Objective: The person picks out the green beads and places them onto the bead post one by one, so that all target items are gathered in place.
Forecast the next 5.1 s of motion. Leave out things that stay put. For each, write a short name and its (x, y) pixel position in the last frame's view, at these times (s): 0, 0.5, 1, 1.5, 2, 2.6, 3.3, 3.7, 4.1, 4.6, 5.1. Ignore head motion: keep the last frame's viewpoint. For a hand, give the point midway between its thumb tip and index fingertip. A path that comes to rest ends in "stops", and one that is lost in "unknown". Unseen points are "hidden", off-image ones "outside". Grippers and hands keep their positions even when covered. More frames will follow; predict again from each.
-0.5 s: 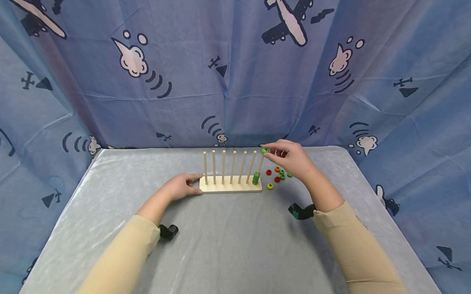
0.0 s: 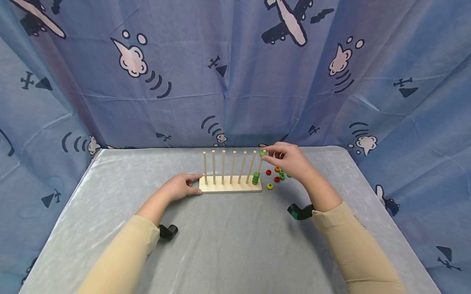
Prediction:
green bead: (263, 153) (261, 161) (258, 170) stops
green bead: (288, 176) (288, 176) (288, 176) (288, 176) (288, 176) (288, 176) (289, 174) (290, 174) (290, 173) (290, 170) (288, 165)
right hand: (269, 155) (267, 164) (265, 172) (266, 173) (275, 169) (299, 175) (298, 173) (297, 174) (296, 174) (297, 170) (295, 166)

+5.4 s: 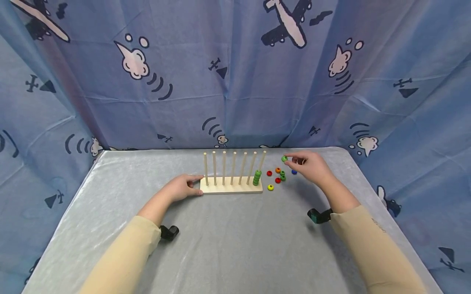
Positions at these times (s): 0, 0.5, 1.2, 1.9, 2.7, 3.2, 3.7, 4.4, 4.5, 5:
green bead: (284, 159) (274, 151) (265, 150) (263, 155) (260, 168) stops
right hand: (292, 160) (282, 152) (273, 152) (271, 157) (268, 169) (269, 168) (280, 168) (293, 176) stops

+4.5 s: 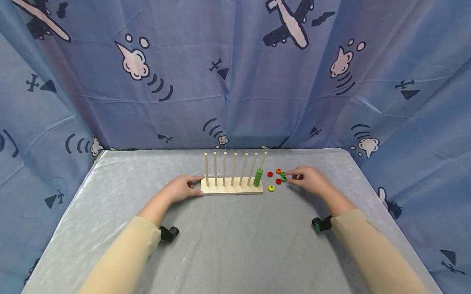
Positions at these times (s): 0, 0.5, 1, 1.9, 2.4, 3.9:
green bead: (283, 180) (283, 179) (283, 179) (284, 172) (280, 160) (265, 152)
right hand: (293, 178) (291, 179) (290, 179) (292, 171) (288, 160) (272, 154)

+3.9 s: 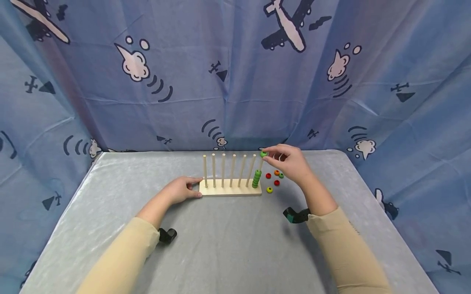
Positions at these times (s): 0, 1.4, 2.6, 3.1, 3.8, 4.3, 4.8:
green bead: (263, 154) (260, 167) stops
right hand: (270, 155) (267, 169) (283, 173) (291, 174) (289, 175) (289, 175) (291, 171)

